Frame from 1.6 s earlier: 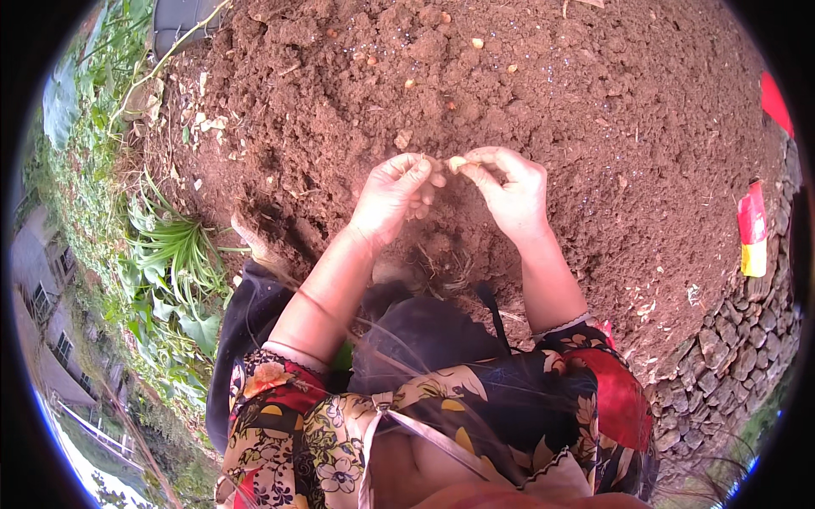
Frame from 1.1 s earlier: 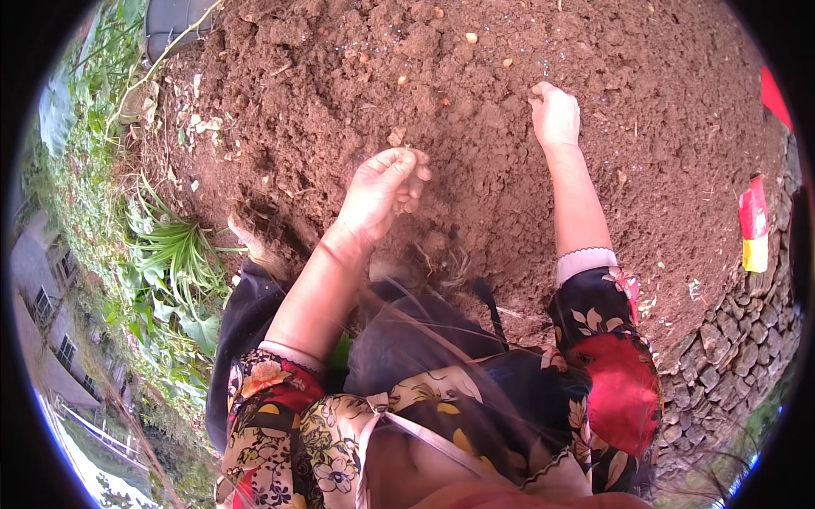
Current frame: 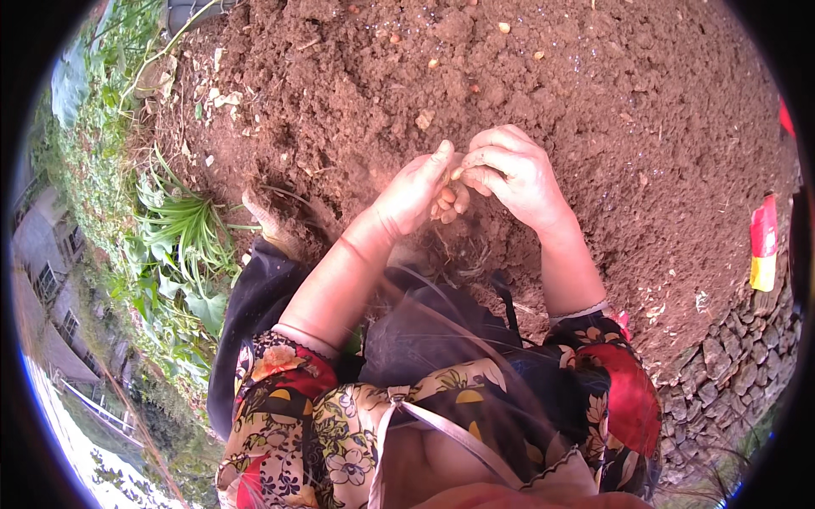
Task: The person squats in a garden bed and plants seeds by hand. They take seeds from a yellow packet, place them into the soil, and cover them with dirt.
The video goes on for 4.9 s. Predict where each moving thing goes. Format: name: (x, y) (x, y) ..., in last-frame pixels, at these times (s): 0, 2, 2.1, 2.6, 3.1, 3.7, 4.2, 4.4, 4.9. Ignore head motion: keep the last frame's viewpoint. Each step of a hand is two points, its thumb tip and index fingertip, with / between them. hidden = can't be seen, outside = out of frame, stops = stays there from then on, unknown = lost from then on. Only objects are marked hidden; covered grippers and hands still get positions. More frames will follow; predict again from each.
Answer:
small garlic clove: (456, 173) (465, 145) (464, 145) (513, 141) (578, 113) hidden hidden hidden hidden
orange-tinted garlic clove: hidden (469, 161) (468, 161) (460, 192) (464, 189) (463, 166) (553, 134) (550, 134) (538, 137)
left hand: (445, 138)/(479, 173) (462, 155)/(463, 150) (462, 156)/(462, 151) (462, 186)/(463, 180) (463, 186)/(465, 178) (456, 162)/(458, 158) (451, 155)/(456, 162) stops
right hand: (477, 168)/(479, 154) (472, 148)/(468, 139) (470, 150)/(465, 140) (514, 150)/(509, 134) (580, 112)/(580, 107) (485, 185)/(482, 147) (553, 140)/(559, 136) (549, 142)/(553, 137) (544, 145)/(540, 138)

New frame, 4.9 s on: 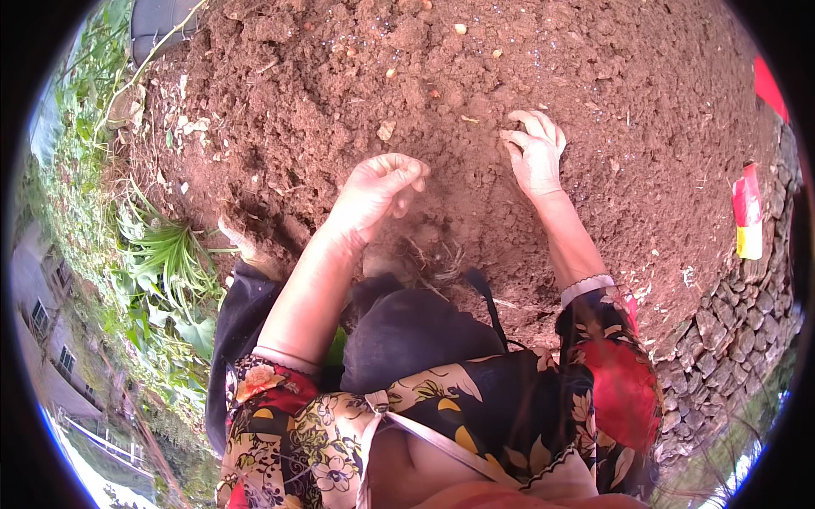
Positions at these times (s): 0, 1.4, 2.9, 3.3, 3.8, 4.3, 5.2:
thin garlic clove: hidden hidden (418, 159) (435, 167) (455, 191) (532, 167) (536, 168)
left hand: (414, 163)/(421, 169) (441, 185)/(445, 176) (421, 165)/(424, 159) (428, 159)/(436, 157) (444, 189)/(446, 184) (437, 177)/(446, 183) (415, 149)/(458, 157)
right hand: (510, 142)/(505, 135) (454, 186)/(456, 171) (569, 126)/(575, 127) (574, 129)/(576, 121) (453, 201)/(460, 185) (533, 169)/(534, 165) (457, 192)/(458, 176)

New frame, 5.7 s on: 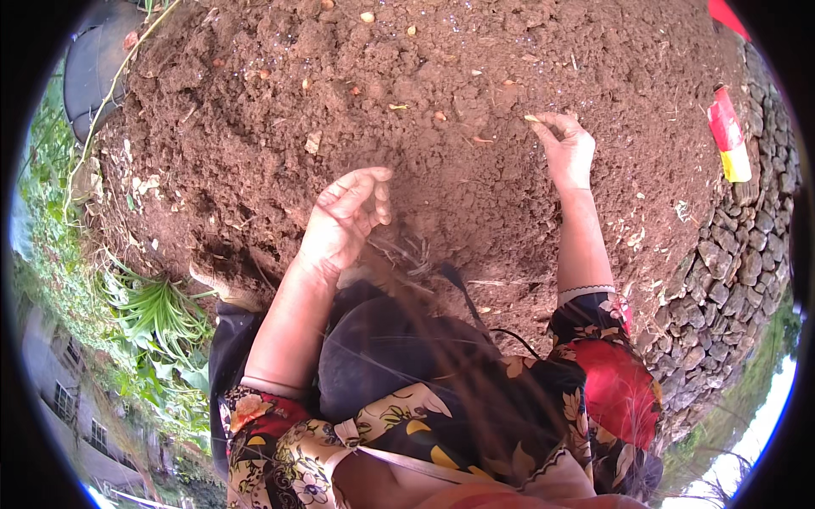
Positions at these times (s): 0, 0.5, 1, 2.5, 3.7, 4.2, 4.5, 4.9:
tan garlic clove: (364, 200) (364, 199) (365, 198) (498, 147) hidden hidden hidden hidden
left hand: (366, 176)/(384, 173) (362, 174)/(382, 170) (331, 154)/(376, 137) (350, 174)/(368, 161) (139, 449)/(134, 418) (128, 493)/(119, 459) outside unknown
right hand: (532, 125)/(537, 119) (534, 102)/(536, 101) (402, 202)/(397, 169) (499, 150)/(503, 148) (513, 490)/(508, 486) (519, 508)/(521, 503) (524, 496)/(532, 483) (544, 496)/(548, 483)

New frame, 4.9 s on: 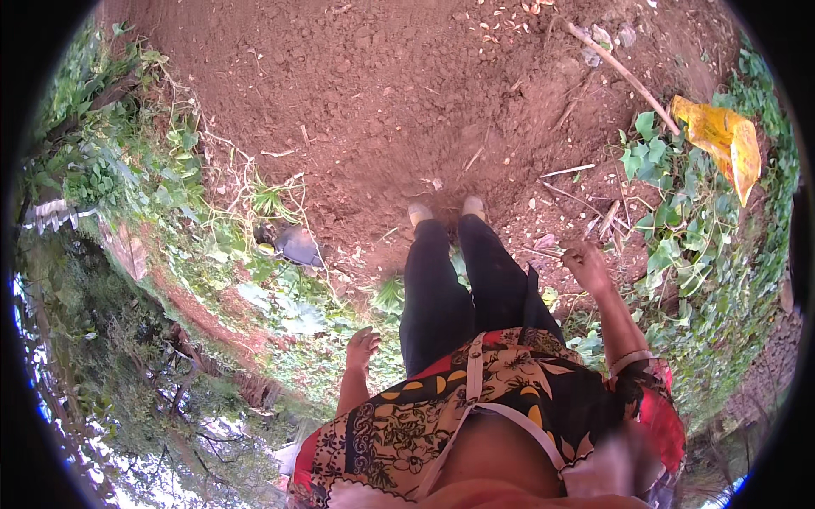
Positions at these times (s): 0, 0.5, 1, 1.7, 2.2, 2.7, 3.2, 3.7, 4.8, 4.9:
pinkish garlic clove: hidden hidden hidden hidden (488, 42) (493, 39) (457, 59) (409, 134) (388, 104) (388, 104)
left hand: (371, 334)/(372, 329) (354, 306)/(356, 301) (356, 308)/(359, 303) (448, 230)/(448, 227) (455, 128)/(453, 123) (457, 130)/(449, 118) (420, 140)/(418, 133) (405, 138)/(405, 134) stops
right hand: (567, 257)/(565, 244) (564, 263)/(563, 249) (589, 247)/(587, 232) (563, 43)/(553, 41) (497, 40)/(493, 35) (493, 41)/(491, 39) (459, 59)/(455, 58) (411, 134)/(410, 133) (396, 99)/(391, 98) (403, 115)/(395, 110)

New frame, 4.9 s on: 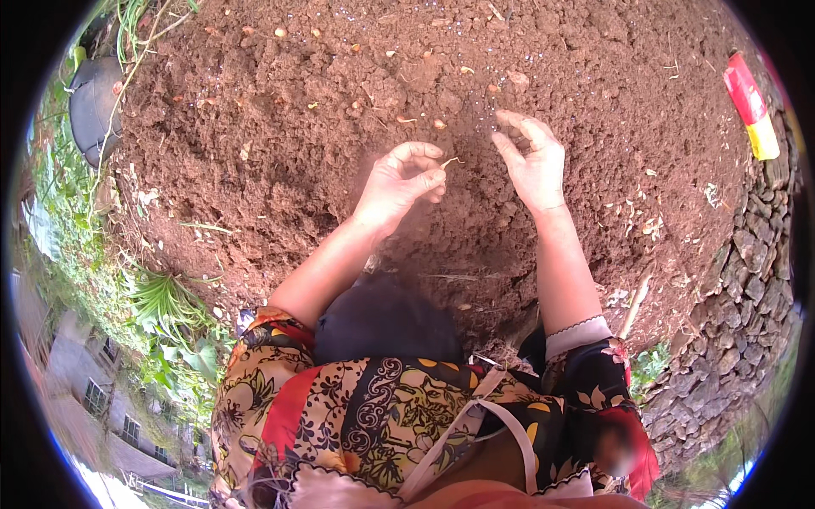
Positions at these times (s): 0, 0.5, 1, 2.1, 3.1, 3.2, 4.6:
garlic clove with thin stem: (443, 165) (456, 201) (496, 132) (481, 139) stops
long tan garlic clove: hidden hidden hidden hidden (654, 230) (654, 230) (553, 259)
left hand: (440, 171)/(439, 154) (452, 207)/(469, 167) (438, 187)/(445, 156) (426, 185)/(433, 169) (531, 285)/(538, 271) (529, 286)/(535, 271) (558, 265)/(553, 250)
right hand: (495, 137)/(501, 115) (456, 204)/(461, 202) (499, 135)/(501, 133) (534, 151)/(535, 144) (652, 233)/(660, 224) (654, 233)/(661, 224) (566, 279)/(555, 257)

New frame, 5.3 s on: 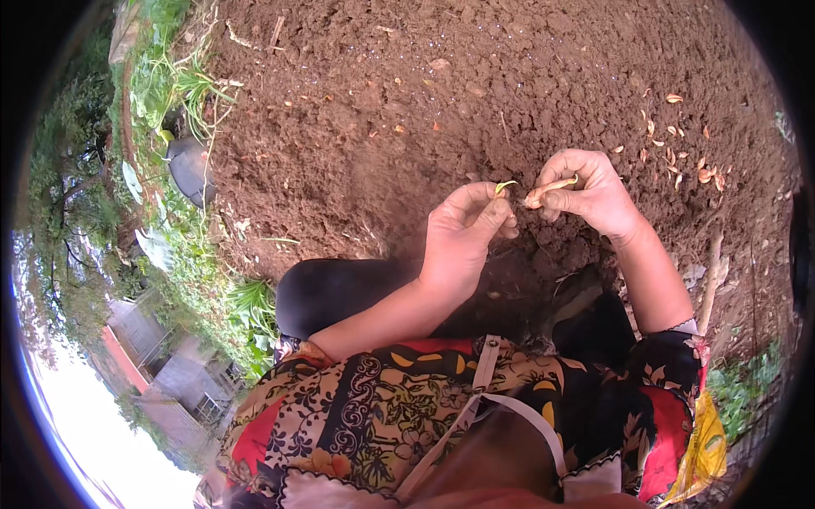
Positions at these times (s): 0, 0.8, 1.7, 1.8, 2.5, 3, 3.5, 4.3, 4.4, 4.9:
long tan garlic clove: (540, 195) (473, 133) stops
garlic clove with green sprout: (503, 188) (536, 242) (499, 187) (496, 184) (463, 79) stops
small brownish garlic clove: hidden hidden hidden hidden hidden hidden (452, 186) (513, 73) hidden hidden
left hand: (505, 204)/(505, 196) (536, 257)/(538, 253) (492, 196)/(484, 160) (489, 196)/(481, 161) (500, 202)/(501, 183) (458, 174)/(475, 161) (409, 144)/(443, 133) (477, 187)/(480, 162) (480, 186)/(484, 161) (490, 192)/(495, 174)
right hand: (545, 192)/(547, 181) (480, 131)/(479, 131) (506, 211)/(494, 185) (501, 200)/(493, 176) (471, 74)/(471, 69) (496, 96)/(486, 83) (466, 186)/(456, 168) (519, 75)/(516, 71) (519, 75)/(515, 71) (660, 137)/(661, 130)

